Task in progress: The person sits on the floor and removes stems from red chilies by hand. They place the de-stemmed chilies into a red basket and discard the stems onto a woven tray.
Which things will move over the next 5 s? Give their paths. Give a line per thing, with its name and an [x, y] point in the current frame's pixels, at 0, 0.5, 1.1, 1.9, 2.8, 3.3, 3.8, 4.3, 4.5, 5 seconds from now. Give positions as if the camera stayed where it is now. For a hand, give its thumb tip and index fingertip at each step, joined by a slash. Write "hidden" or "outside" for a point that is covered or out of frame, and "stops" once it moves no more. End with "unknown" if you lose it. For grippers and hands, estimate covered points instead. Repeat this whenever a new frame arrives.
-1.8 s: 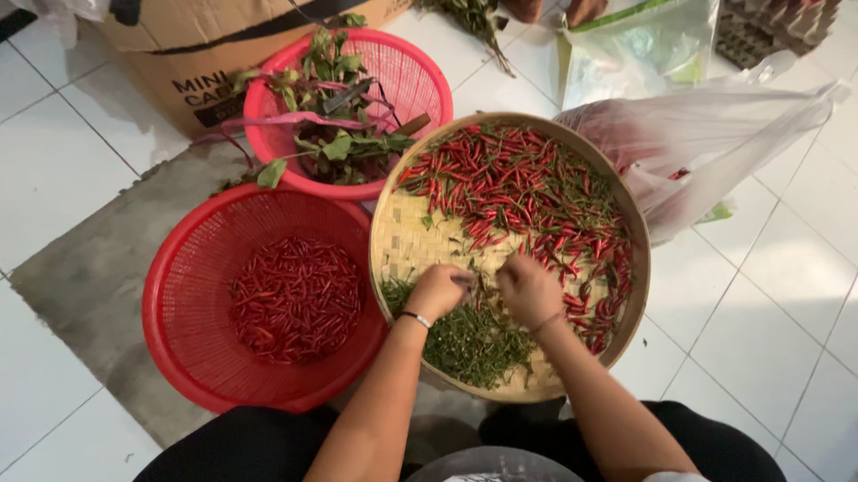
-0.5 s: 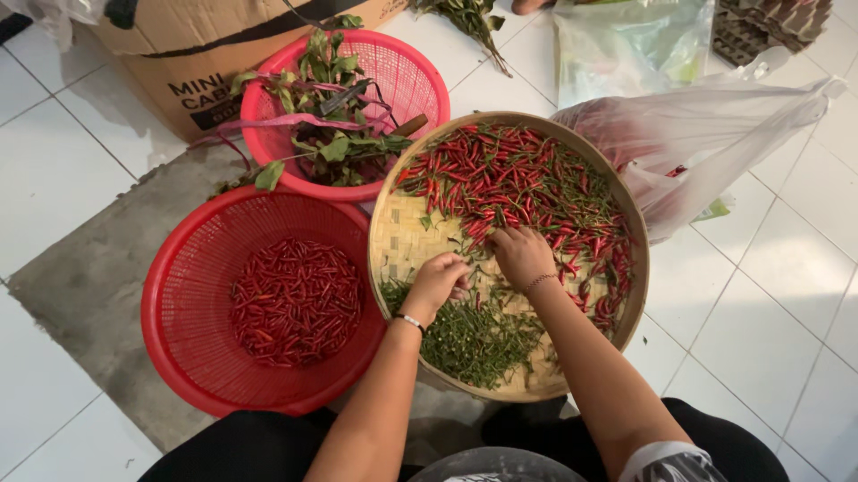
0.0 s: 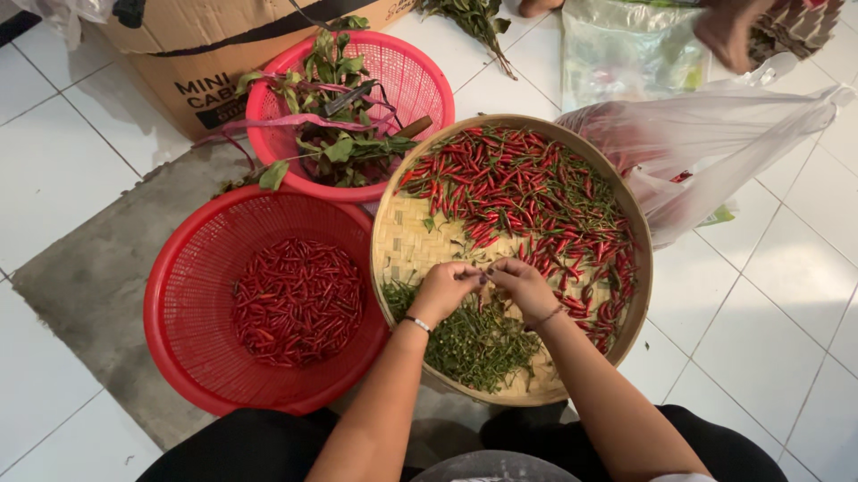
handful of red chilies: hidden hidden hidden [475, 276] [466, 278] [443, 274] [457, 287] [471, 300] [484, 308] [483, 276]
left hand: [481, 281]/[481, 279] [466, 274]/[476, 271] [483, 268]/[482, 272] [464, 253]/[471, 260] [472, 255]/[480, 257] [440, 249]/[442, 261] [463, 264]/[464, 255] [480, 278]/[483, 284] [496, 284]/[499, 289] [480, 260]/[488, 264]
right hand: [491, 272]/[491, 276] [509, 254]/[507, 250] [494, 280]/[497, 277] [494, 271]/[492, 268] [501, 279]/[500, 283] [489, 276]/[487, 277] [488, 257]/[492, 257] [493, 303]/[490, 299] [508, 311]/[503, 307] [502, 291]/[498, 286]

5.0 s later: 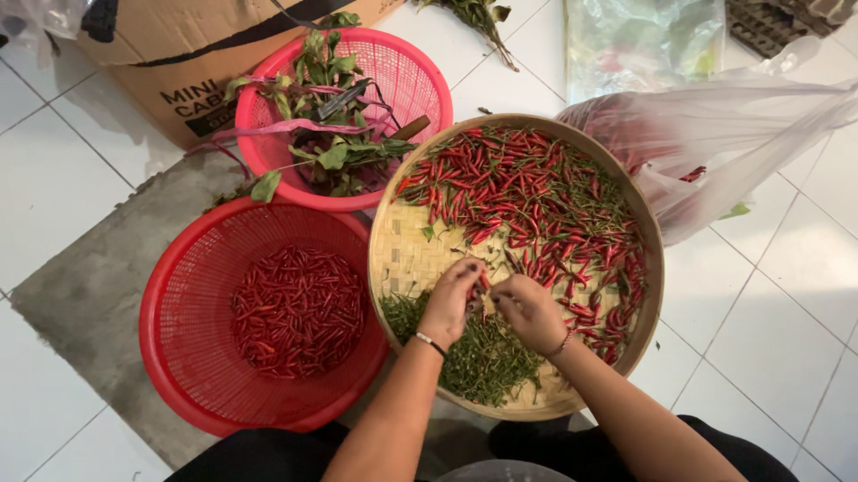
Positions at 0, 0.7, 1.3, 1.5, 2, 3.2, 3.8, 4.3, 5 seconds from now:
handful of red chilies: [479, 285] [462, 288] [448, 290] [446, 288] [449, 281] [434, 274] hidden hidden hidden
left hand: [475, 268]/[483, 272] [475, 279]/[480, 276] [454, 275]/[454, 286] [454, 267]/[455, 280] [465, 268]/[467, 260] [433, 258]/[437, 256] [371, 251]/[339, 229] [448, 283]/[450, 278] [454, 277]/[455, 269]
right hand: [498, 301]/[494, 296] [497, 261]/[493, 264] [485, 244]/[480, 234] [482, 242]/[479, 229] [475, 266]/[475, 257] [470, 261]/[467, 256] [468, 252]/[468, 247] [473, 271]/[476, 265] [463, 266]/[462, 261]

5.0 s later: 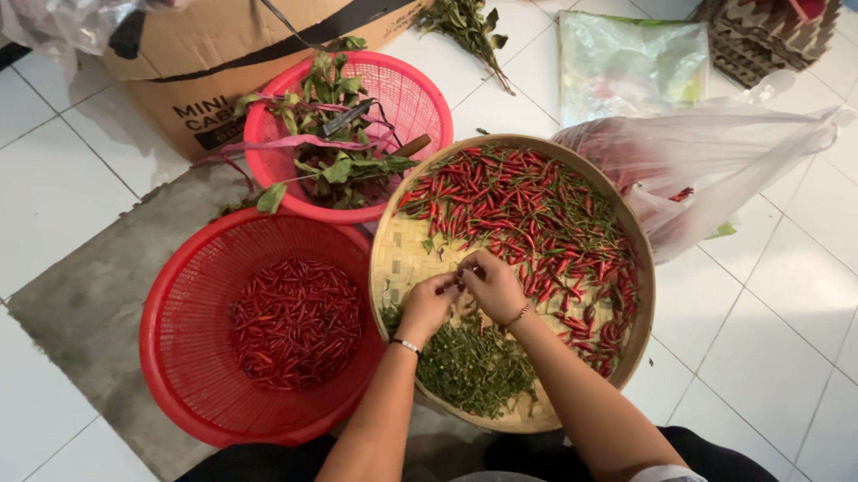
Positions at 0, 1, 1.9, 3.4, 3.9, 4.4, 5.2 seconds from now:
left hand: [458, 285]/[459, 278] [457, 282]/[462, 291] [466, 282]/[470, 290] [485, 300]/[484, 298] [457, 278]/[469, 277] [457, 272]/[466, 278] [476, 283]/[482, 280]
right hand: [468, 275]/[467, 270] [505, 270]/[503, 263] [505, 274]/[499, 267] [494, 299]/[491, 301] [501, 264]/[503, 260] [506, 274]/[505, 269] [508, 283]/[507, 281]

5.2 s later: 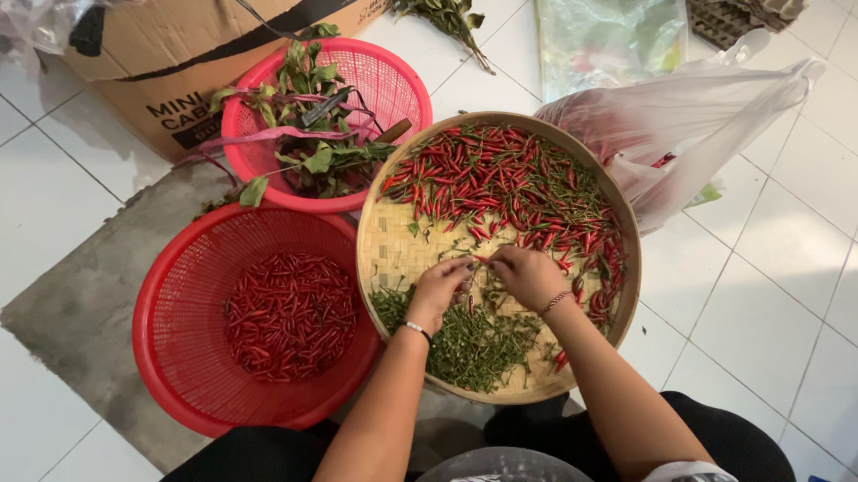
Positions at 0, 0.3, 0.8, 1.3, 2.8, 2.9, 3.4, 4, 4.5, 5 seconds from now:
handful of red chilies: [464, 283] [457, 283] [445, 284] [456, 279] [308, 265] hidden hidden hidden hidden hidden
left hand: [466, 269]/[472, 265] [459, 259]/[462, 260] [447, 269]/[455, 264] [474, 279]/[474, 275] [308, 256]/[300, 268] [315, 252]/[301, 256] [492, 295]/[497, 291] [453, 272]/[461, 270] [487, 270]/[491, 257] [454, 259]/[463, 252]
right hand: [497, 266]/[497, 264] [471, 274]/[476, 279] [486, 242]/[486, 235] [482, 266]/[480, 265] [513, 263]/[519, 261] [513, 266]/[518, 265] [500, 289]/[498, 287] [509, 255]/[509, 252] [505, 267]/[501, 267] [508, 271]/[514, 264]

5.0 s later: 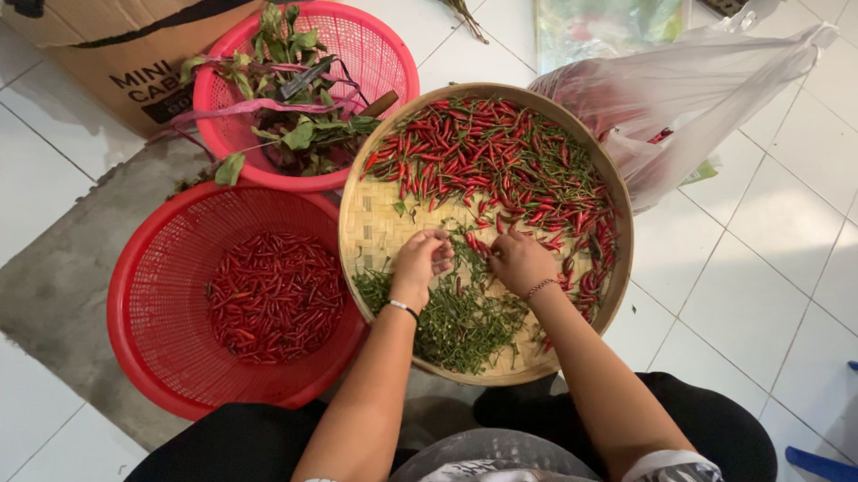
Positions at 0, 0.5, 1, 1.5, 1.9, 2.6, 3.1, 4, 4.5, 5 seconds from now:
left hand: [437, 241]/[447, 235] [464, 249]/[465, 245] [451, 245]/[460, 246] [475, 264]/[472, 254] [454, 252]/[464, 251] [454, 255]/[453, 251] [434, 240]/[447, 242] [454, 253]/[462, 253] [469, 265]/[470, 263] [446, 252]/[451, 255]
right hand: [493, 253]/[499, 247] [474, 265]/[483, 269] [483, 249]/[486, 241] [486, 249]/[486, 251] [482, 255]/[486, 251] [466, 268]/[470, 266] [469, 248]/[474, 244] [494, 240]/[487, 237] [479, 258]/[477, 260] [487, 235]/[489, 230]

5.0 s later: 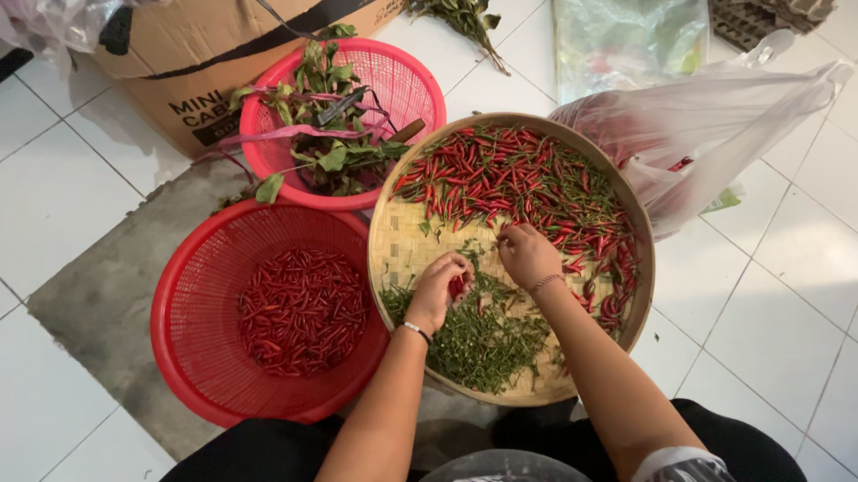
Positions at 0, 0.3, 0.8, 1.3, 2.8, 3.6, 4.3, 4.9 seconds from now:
handful of red chilies: [457, 285] [457, 284] [456, 282] hidden [423, 270] [426, 268] hidden hidden
left hand: [462, 264]/[468, 267] [469, 269]/[475, 264] [459, 270]/[467, 274] [452, 267]/[454, 245] [417, 252]/[426, 251] [415, 243]/[427, 250] [442, 253]/[439, 239] [467, 268]/[474, 264]
right hand: [503, 249]/[505, 244] [489, 253]/[490, 256] [505, 246]/[508, 247] [501, 234]/[497, 236] [494, 259]/[495, 259] [448, 254]/[442, 246] [482, 246]/[487, 243] [491, 263]/[488, 268]

